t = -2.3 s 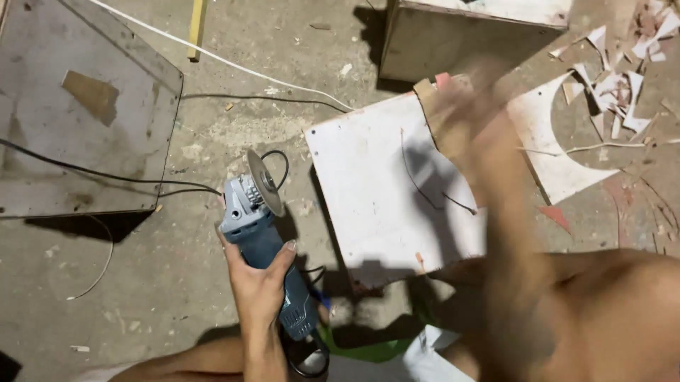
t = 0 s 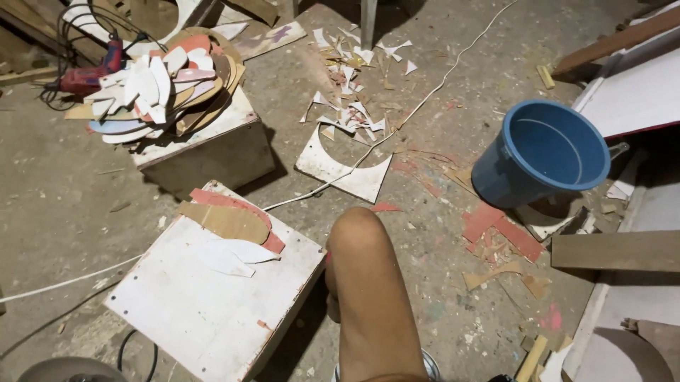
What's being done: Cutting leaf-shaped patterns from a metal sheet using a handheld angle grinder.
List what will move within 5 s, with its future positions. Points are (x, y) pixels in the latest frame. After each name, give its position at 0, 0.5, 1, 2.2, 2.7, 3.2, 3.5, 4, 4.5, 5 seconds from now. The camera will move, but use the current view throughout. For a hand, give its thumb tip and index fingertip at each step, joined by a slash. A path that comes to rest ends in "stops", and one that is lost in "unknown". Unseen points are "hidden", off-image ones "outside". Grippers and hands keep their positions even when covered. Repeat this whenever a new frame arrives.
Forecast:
white leaf-shaped cutout: (224, 260) (224, 260) (224, 260) (223, 255) (211, 281) (174, 336) (169, 341) (167, 346) stops

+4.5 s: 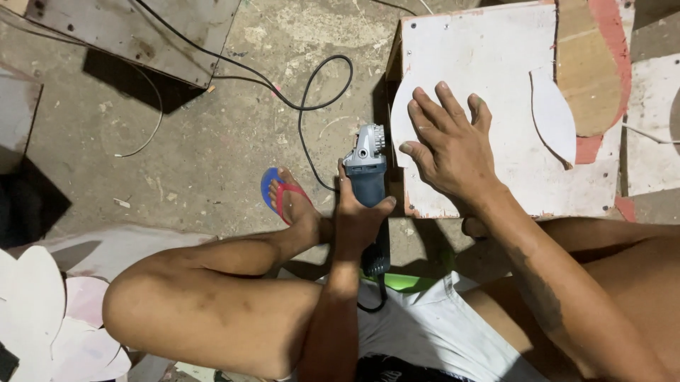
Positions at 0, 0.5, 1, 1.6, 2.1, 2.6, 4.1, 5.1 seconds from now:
blue and silver angle grinder: (368, 187) (364, 186) (360, 181) (350, 174) (352, 163) (351, 148) (353, 180) (351, 196)
white leaf-shaped cutout: (407, 119) (407, 118) (414, 118) (413, 130) (417, 131) (421, 127) (420, 133) (421, 134)
left hand: (392, 198)/(341, 158) (387, 195)/(336, 156) (384, 195)/(335, 151) (375, 191)/(324, 145) (377, 178)/(326, 130) (371, 167)/(325, 116) (378, 197)/(324, 150) (376, 214)/(323, 162)
right hand: (398, 145)/(408, 107) (394, 144)/(407, 109) (399, 150)/(404, 116) (402, 158)/(398, 126) (405, 161)/(399, 131) (408, 161)/(399, 129) (394, 160)/(409, 125) (389, 153)/(421, 123)

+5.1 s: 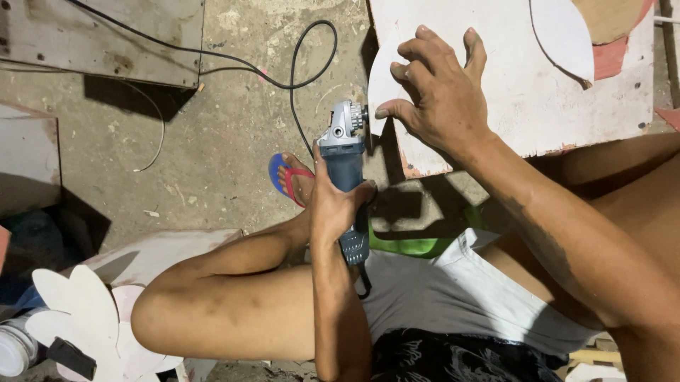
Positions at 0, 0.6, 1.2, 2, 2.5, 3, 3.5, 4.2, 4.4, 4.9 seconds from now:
blue and silver angle grinder: (344, 170) (334, 179) (340, 168) (328, 161) (341, 154) (342, 153) (346, 143) (342, 149) (342, 154) (341, 162)
white leaf-shaped cutout: (386, 87) (385, 81) (391, 90) (404, 93) (392, 112) (386, 109) (385, 105) (385, 101) stops
left hand: (372, 184)/(311, 140) (363, 193)/(315, 150) (375, 178)/(321, 143) (360, 171)/(299, 137) (365, 168)/(309, 133) (367, 167)/(309, 129) (370, 158)/(314, 122) (369, 165)/(307, 123) (368, 169)/(309, 127) (364, 181)/(309, 134)
right hand: (373, 116)/(401, 74) (365, 104)/(411, 77) (381, 97)/(398, 71) (378, 94)/(420, 77) (382, 97)/(392, 81) (382, 116)/(382, 74) (393, 112)/(379, 77) (389, 113)/(380, 67) stops

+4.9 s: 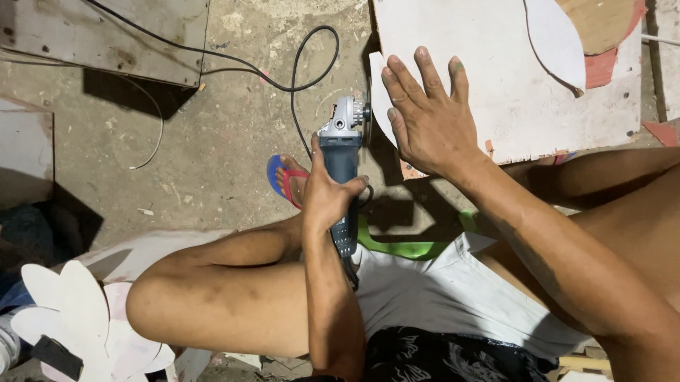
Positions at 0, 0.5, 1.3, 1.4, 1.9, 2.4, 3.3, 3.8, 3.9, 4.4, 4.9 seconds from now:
blue and silver angle grinder: (341, 161) (337, 162) (338, 147) (338, 144) (338, 143) (340, 146) (344, 155) (343, 159) (344, 161) (343, 167) (342, 172)
white leaf-shaped cutout: (386, 101) (385, 96) (381, 89) (381, 89) (382, 89) (385, 87) (382, 84) (383, 83) stops
left hand: (364, 180)/(311, 133) (365, 175)/(304, 138) (361, 161)/(303, 123) (362, 160)/(305, 119) (364, 159)/(304, 119) (365, 162)/(308, 121) (370, 167)/(312, 135) (371, 175)/(311, 138) (369, 177)/(311, 140) (367, 185)/(308, 148) (370, 188)/(309, 151)
right hand: (390, 113)/(383, 67) (386, 109)/(386, 59) (386, 102)/(380, 55) (386, 101)/(379, 54) (393, 109)/(380, 54) (392, 112)/(383, 56) (380, 111)/(390, 49) (378, 109)/(392, 47) (378, 109)/(391, 46) (374, 106)/(394, 46) (372, 95)/(402, 42)

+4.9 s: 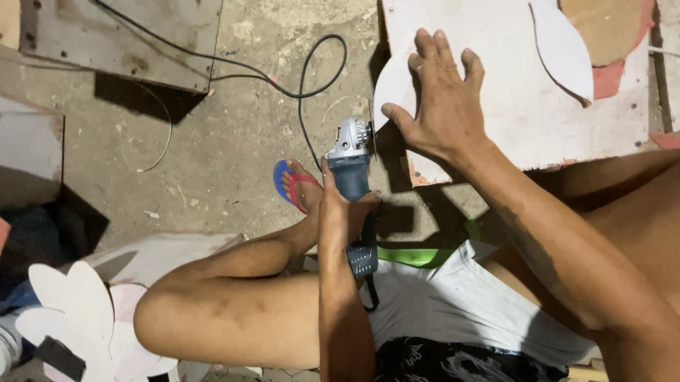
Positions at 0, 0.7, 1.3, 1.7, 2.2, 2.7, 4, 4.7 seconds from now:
blue and silver angle grinder: (351, 178) (348, 164) (348, 171) (347, 172) (349, 180) (345, 187) (346, 153) (353, 170)
left hand: (378, 195)/(318, 158) (376, 178)/(320, 139) (376, 185)/(317, 146) (374, 190)/(315, 149) (377, 196)/(318, 157) (373, 203)/(313, 164) (375, 168)/(317, 130) (380, 185)/(320, 146)
right hand: (383, 103)/(413, 52) (391, 105)/(397, 58) (389, 105)/(400, 58) (389, 106)/(401, 58) (390, 106)/(403, 58) (389, 105)/(401, 60) (390, 102)/(401, 61) (397, 103)/(403, 60)

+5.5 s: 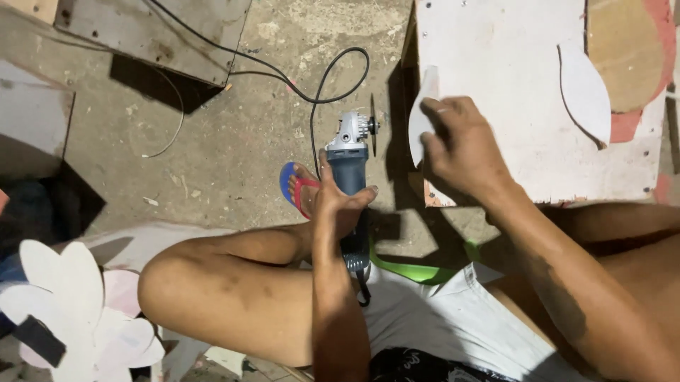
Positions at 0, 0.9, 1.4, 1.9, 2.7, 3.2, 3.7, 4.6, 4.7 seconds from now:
blue and silver angle grinder: (348, 174) (366, 177) (365, 174) (363, 183) (362, 197) (364, 188) (350, 177) (348, 172) (344, 174)
white leaf-shaped cutout: (424, 117) (413, 144) (415, 144) (415, 142) (416, 141) (417, 142) (416, 133) (449, 113) (453, 111)
left hand: (379, 192)/(318, 148) (386, 193)/(338, 149) (386, 193)/(336, 144) (384, 204)/(335, 154) (388, 219)/(339, 169) (395, 211)/(338, 157) (374, 198)/(322, 154) (372, 187)/(322, 145) (368, 193)/(317, 152)
right hand: (426, 137)/(423, 106) (415, 138)/(419, 123) (416, 138)/(417, 128) (417, 136)/(416, 130) (419, 135)/(418, 130) (419, 135)/(417, 129) (418, 153)/(421, 120) (456, 129)/(449, 104) (455, 122)/(453, 102)

